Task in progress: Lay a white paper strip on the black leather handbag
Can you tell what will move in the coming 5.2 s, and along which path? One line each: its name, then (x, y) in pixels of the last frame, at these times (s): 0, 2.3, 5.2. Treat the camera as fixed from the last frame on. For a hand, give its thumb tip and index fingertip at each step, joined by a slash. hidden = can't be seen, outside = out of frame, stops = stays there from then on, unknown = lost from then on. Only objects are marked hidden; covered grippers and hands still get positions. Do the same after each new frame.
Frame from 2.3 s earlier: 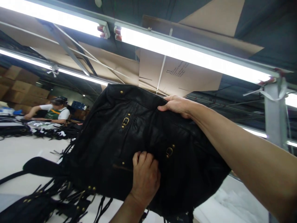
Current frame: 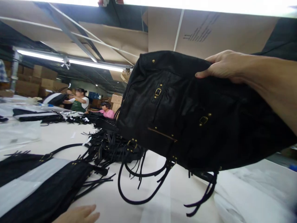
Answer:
black leather handbag: (186, 111) hidden (157, 185)

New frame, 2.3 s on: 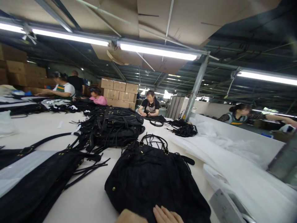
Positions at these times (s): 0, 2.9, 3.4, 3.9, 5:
black leather handbag: hidden (151, 164) (151, 163) (153, 165) (147, 155)

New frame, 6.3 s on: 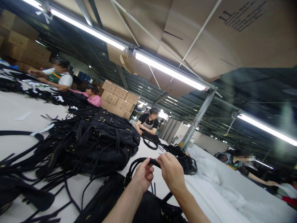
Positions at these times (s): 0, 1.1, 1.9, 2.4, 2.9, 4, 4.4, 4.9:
black leather handbag: (130, 208) outside outside outside (128, 207) (132, 204) stops
small white paper strip: hidden hidden outside outside (163, 214) (170, 157) (168, 165) (167, 166)
left hand: (148, 159)/(150, 160) (161, 162)/(165, 161) (159, 160)/(164, 163) (161, 164)/(164, 164) (161, 162)/(160, 164) (158, 160)/(160, 161) (164, 168)/(163, 175) (165, 166)/(167, 168)

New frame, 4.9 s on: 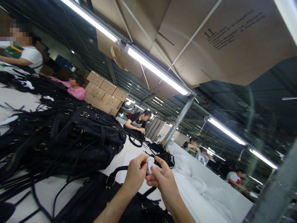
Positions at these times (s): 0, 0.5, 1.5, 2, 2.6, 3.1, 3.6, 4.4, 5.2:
black leather handbag: (114, 204) (115, 204) (117, 204) outside outside outside outside outside outside
small white paper strip: (150, 163) (150, 166) (152, 164) (137, 171) stops
left hand: (149, 163)/(150, 165) (145, 165)/(150, 166) (145, 166)/(151, 170) (133, 169)/(143, 160) outside unknown
right hand: (150, 164)/(155, 158) (150, 160)/(152, 164) (154, 153)/(157, 158) (155, 160)/(155, 154) outside unknown

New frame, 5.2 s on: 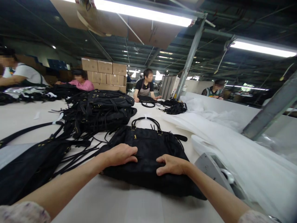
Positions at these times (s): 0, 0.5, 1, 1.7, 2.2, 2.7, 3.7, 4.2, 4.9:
black leather handbag: (148, 158) (146, 156) (143, 154) (144, 155) (148, 157) (148, 157) (150, 163) (148, 162) (137, 156)
left hand: (136, 161)/(131, 158) (147, 159)/(141, 159) (145, 160)/(141, 159) (169, 178)/(165, 153) (135, 162)/(136, 163) (111, 168)/(111, 170) (98, 179)/(110, 173) (155, 159)/(148, 158) (174, 183)/(181, 180)
right hand: (156, 175)/(162, 172) (153, 170)/(160, 165) (162, 168)/(170, 166) (169, 175)/(167, 164) (177, 176)/(168, 172) (179, 184)/(167, 178) (183, 205)/(168, 193) (180, 203)/(168, 191) (216, 189)/(212, 186)

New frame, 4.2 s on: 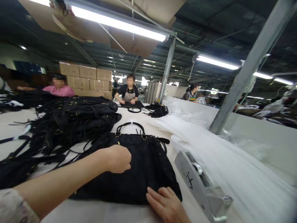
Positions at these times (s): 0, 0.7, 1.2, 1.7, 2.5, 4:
black leather handbag: (130, 168) (118, 163) (119, 161) (118, 161) (116, 163) (118, 168)
left hand: (134, 164)/(127, 165) (153, 185)/(159, 182) (152, 192)/(166, 190) (151, 193)/(163, 194) (149, 194)/(162, 195) (156, 200)/(165, 201)
right hand: (156, 204)/(147, 195) (186, 184)/(184, 181) (177, 189)/(171, 183) (165, 168)/(166, 171) (174, 188)/(173, 178) (156, 160)/(155, 148)

